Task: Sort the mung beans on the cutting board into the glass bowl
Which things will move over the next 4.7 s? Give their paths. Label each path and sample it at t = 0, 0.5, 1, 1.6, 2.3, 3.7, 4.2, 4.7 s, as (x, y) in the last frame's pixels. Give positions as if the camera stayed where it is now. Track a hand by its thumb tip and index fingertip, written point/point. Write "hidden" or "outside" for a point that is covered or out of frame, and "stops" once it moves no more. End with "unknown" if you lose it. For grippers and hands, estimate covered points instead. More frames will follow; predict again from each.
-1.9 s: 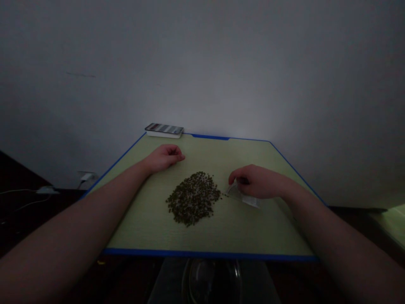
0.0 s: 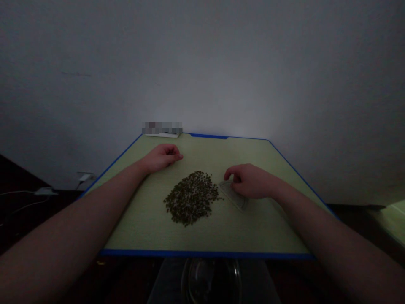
clear plastic protractor: (234, 194) (254, 185) (256, 180) (247, 190) (236, 200) (231, 205) (228, 211) (227, 211)
right hand: (237, 186)/(226, 182) (257, 177)/(246, 173) (256, 171)/(248, 168) (246, 183)/(235, 181) (237, 193)/(224, 191) (230, 198)/(216, 200) (226, 204)/(211, 205) (225, 203)/(211, 204)

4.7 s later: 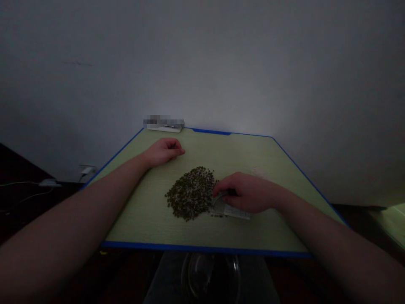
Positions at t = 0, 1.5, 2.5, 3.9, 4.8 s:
clear plastic protractor: (228, 208) (232, 207) (225, 215) (229, 237) (236, 229)
right hand: (227, 199)/(212, 200) (238, 200)/(222, 203) (225, 207)/(209, 209) (228, 228)/(210, 231) (236, 216)/(224, 213)

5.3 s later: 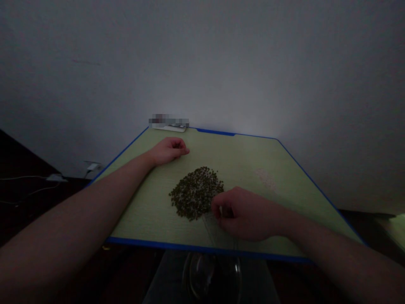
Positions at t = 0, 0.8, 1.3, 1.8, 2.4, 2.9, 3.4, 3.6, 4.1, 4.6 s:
clear plastic protractor: (221, 233) (240, 233) (248, 231) (244, 229) (237, 233) (250, 237) (233, 238) (241, 238) (247, 232) (247, 218)
right hand: (229, 222)/(222, 225) (241, 219)/(237, 220) (249, 215)/(244, 217) (242, 214)/(239, 215) (240, 222)/(235, 223) (250, 223)/(245, 223) (237, 220)/(233, 222) (244, 223)/(239, 224) (251, 218)/(245, 220) (250, 203)/(244, 203)

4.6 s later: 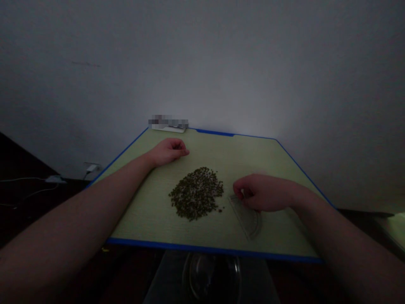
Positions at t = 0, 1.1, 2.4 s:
clear plastic protractor: (247, 217) (244, 178) (237, 187)
right hand: (250, 203)/(244, 203) (242, 171)/(233, 168) (243, 183)/(231, 183)

